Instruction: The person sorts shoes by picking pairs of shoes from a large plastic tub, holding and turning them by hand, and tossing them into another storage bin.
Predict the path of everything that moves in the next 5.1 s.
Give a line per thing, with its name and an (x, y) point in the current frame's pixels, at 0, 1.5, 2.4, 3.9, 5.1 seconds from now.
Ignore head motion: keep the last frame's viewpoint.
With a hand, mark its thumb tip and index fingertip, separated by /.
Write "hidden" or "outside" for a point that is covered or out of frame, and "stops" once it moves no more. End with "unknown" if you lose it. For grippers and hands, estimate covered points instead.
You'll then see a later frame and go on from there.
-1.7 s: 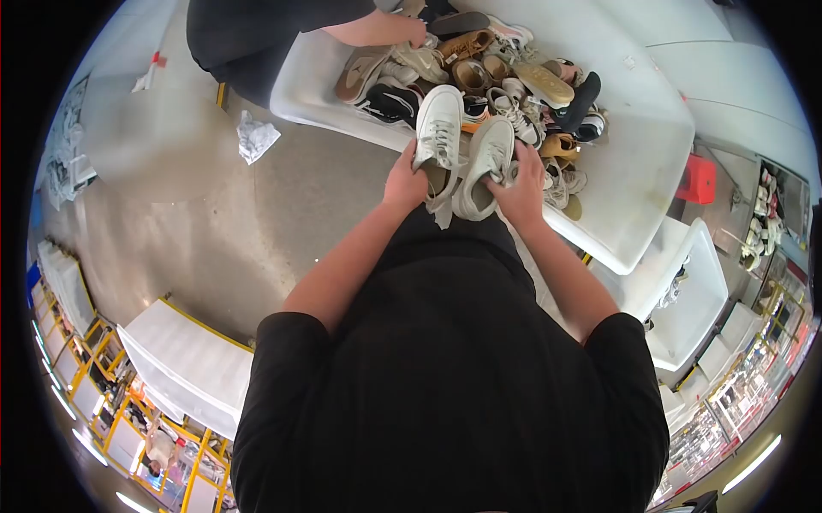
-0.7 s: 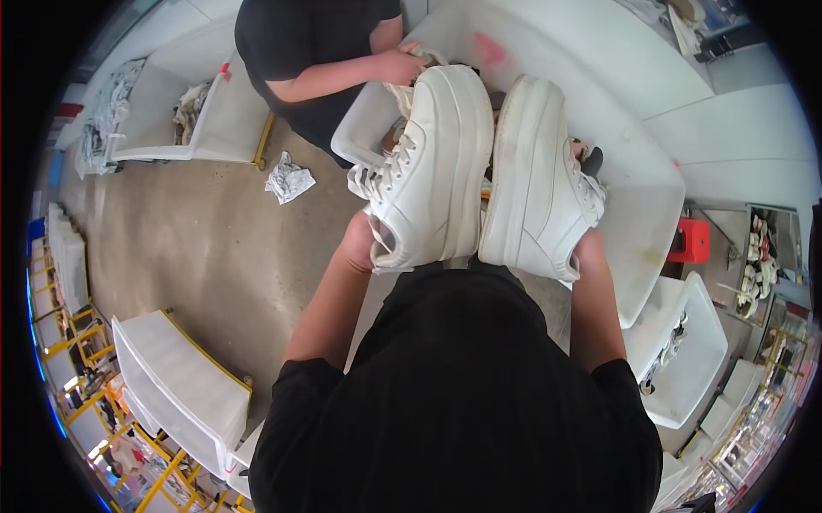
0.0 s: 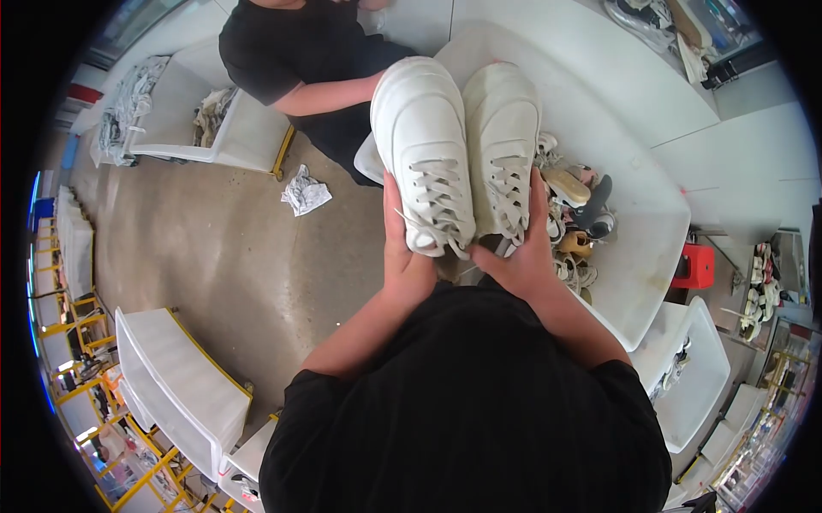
pair of white platform sneakers: (457, 156) outside hidden hidden hidden
pair of beige chunky running shoes: hidden (402, 125) (402, 125) (356, 228) hidden
left hand: (436, 223)/(390, 172) (399, 413)/(400, 410) (368, 247)/(365, 246) (341, 245)/(350, 236) (320, 170)/(328, 172)
right hand: (479, 242)/(542, 169) (195, 470)/(200, 458) (539, 249)/(539, 244) (516, 253)/(514, 249) (528, 268)/(528, 263)

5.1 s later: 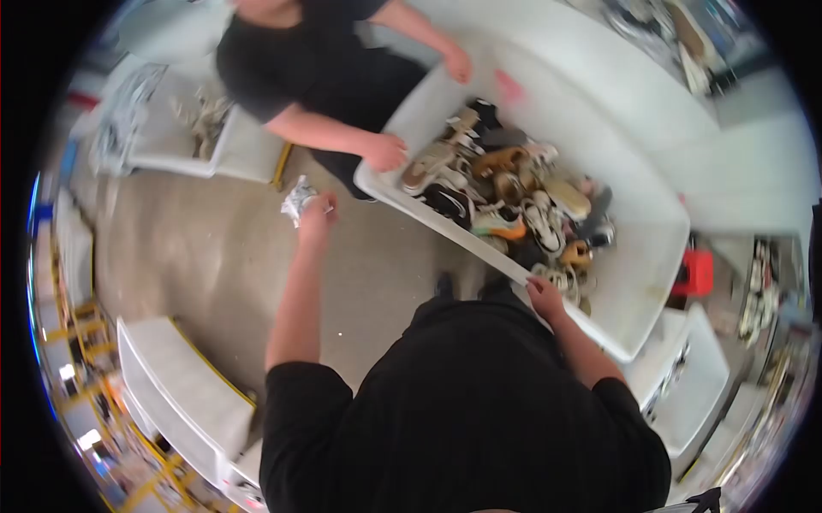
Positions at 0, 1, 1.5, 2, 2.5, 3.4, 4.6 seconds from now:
mint and orange sneaker: (498, 222) (498, 222) (498, 222) (493, 222) (567, 210) (517, 195) (517, 195)
pair of white and red sneakers: hidden (476, 182) (476, 182) (476, 182) (476, 182) (461, 202) (465, 189)
left hand: (323, 193)/(332, 194) (699, 252)/(720, 242) (442, 177)/(434, 182) (433, 176)/(429, 181) (436, 177)/(432, 181) (427, 177)/(420, 183) (434, 179)/(431, 181)
right hand: (529, 285)/(529, 279) (565, 271)/(564, 268) (544, 223)/(541, 220) (519, 235)/(521, 236) (579, 220)/(588, 218) (464, 201)/(465, 198) (472, 188)/(473, 184)

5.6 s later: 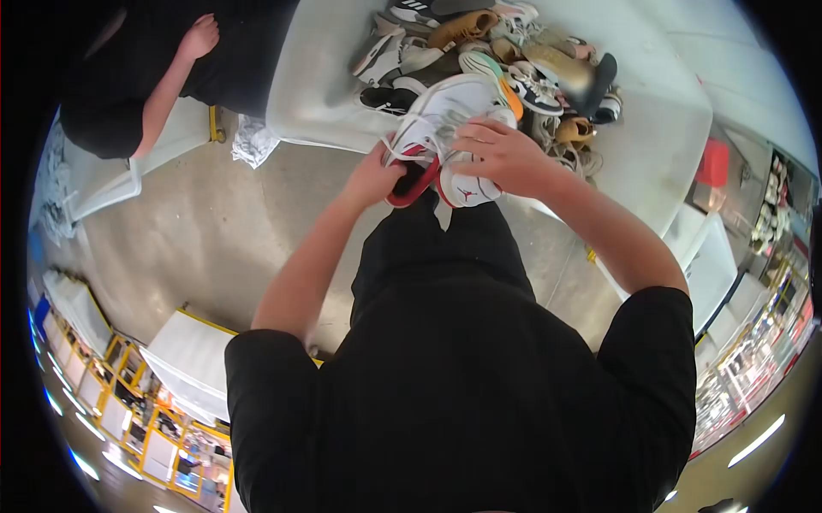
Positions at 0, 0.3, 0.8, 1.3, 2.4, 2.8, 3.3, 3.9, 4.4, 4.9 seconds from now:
pair of white and red sneakers: (447, 139) (445, 154) (427, 138) (270, 168) (140, 303) (157, 321) (175, 332) (175, 323) (162, 322) (157, 355)
left hand: (404, 169)/(388, 135) (404, 184)/(381, 162) (344, 167)/(379, 157) (206, 223)/(240, 172) (231, 349)/(170, 352) (235, 386)/(178, 384) (225, 394)/(189, 384) (230, 380)/(179, 380) (223, 355)/(180, 362) (226, 366)/(188, 348)
right hand: (485, 169)/(459, 167) (477, 187)/(513, 151) (497, 204)/(492, 162) (420, 247)/(396, 163) (230, 333)/(170, 228) (222, 313)/(207, 244) (229, 310)/(207, 270) (232, 306)/(221, 251) (231, 326)/(186, 271) (221, 370)/(161, 374)

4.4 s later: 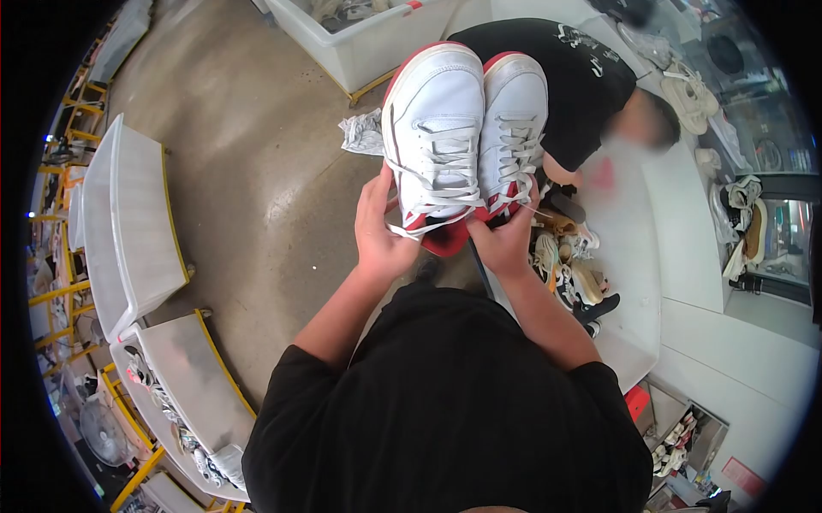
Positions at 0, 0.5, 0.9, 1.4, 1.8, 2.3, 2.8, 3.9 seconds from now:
pair of white and red sneakers: (462, 144) (426, 135) (377, 146) (348, 270) (195, 386) (130, 419) hidden hidden
black sneaker with three white stripes: (575, 188) (575, 188) (575, 188) (575, 188) (575, 188) (575, 188) (575, 188) (534, 156)
left hand: (427, 214)/(390, 162) (435, 221)/(372, 166) (406, 201)/(369, 165) (344, 269)/(360, 257) (190, 400)/(187, 375) (232, 298)/(234, 297) (477, 239)/(475, 231) (554, 168)/(536, 171)
right hand: (471, 213)/(525, 171) (466, 219)/(517, 167) (415, 238)/(410, 200) (414, 266)/(404, 250) (433, 275)/(425, 266) (452, 276)/(445, 266) (531, 286)/(532, 275) (563, 196)/(574, 187)

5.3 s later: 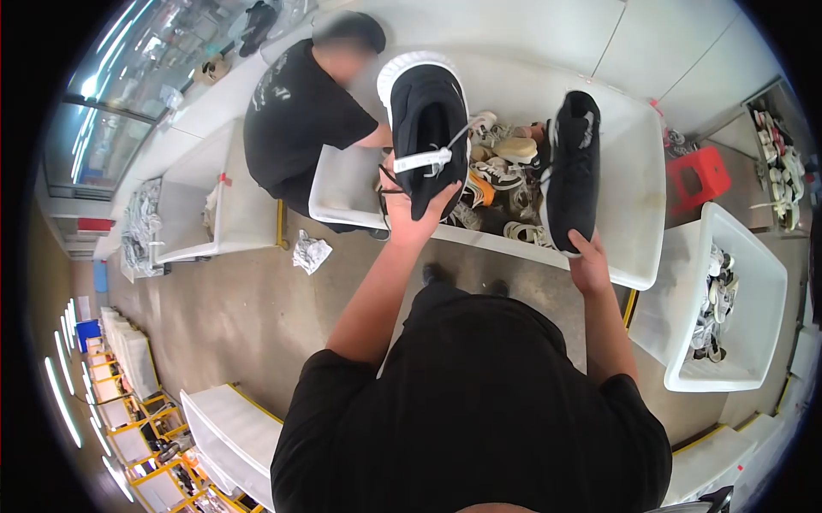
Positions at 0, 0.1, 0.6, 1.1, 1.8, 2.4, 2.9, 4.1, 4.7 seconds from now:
black sneaker with three white stripes: (426, 131) (442, 135) (499, 153) (517, 175) (525, 200) (578, 201) (552, 214) (452, 199) (437, 198)
plain black sneaker: (573, 173) (593, 185) (670, 239) (753, 304) (718, 288) stops
left hand: (454, 188)/(415, 158) (469, 198)/(429, 159) (526, 197)/(520, 183) (538, 201)/(541, 185) (549, 228)/(544, 214) (568, 255)/(568, 218) (524, 175)/(522, 153) (409, 216)/(455, 196) (393, 227)/(438, 196)
right hand: (574, 231)/(574, 207) (594, 245)/(593, 222) (664, 281)/(660, 272) (730, 307)/(731, 306) (551, 246)/(544, 222) (600, 252)/(573, 232) (574, 280)/(587, 220) (491, 194)/(481, 178) (463, 148)/(453, 145)

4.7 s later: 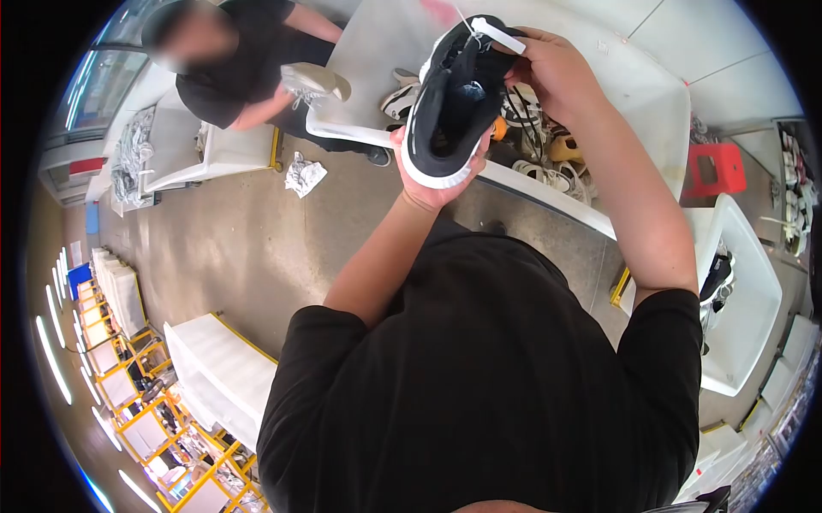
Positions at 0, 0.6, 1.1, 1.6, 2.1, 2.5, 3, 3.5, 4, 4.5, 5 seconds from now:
black sneaker with three white stripes: (456, 103) (524, 90) (648, 183) (652, 266) hidden hidden hidden hidden hidden hidden hidden
pair of gray sneakers: (315, 85) (315, 85) (315, 85) (315, 85) (315, 85) (315, 85) (315, 85) (324, 92) (311, 67) (264, 131) (259, 301)
left hand: (401, 122)/(460, 95) (494, 170)/(474, 72) (614, 246)/(643, 195) (574, 210)/(588, 192) (467, 172)/(470, 162) (360, 129)/(362, 131) (329, 114)/(361, 122) (340, 105)/(355, 96) (351, 108)/(316, 100) (326, 166)/(274, 168) (307, 287)/(294, 286)
right hand: (499, 44)/(486, 41) (557, 143)/(551, 125) (637, 207)/(617, 184) (672, 287)/(664, 285) (759, 313)/(759, 325) (446, 120)/(461, 106) (338, 57)/(358, 55) (332, 79)/(346, 80) (366, 88)/(360, 59) (332, 141)/(318, 97) (290, 300)/(265, 286)

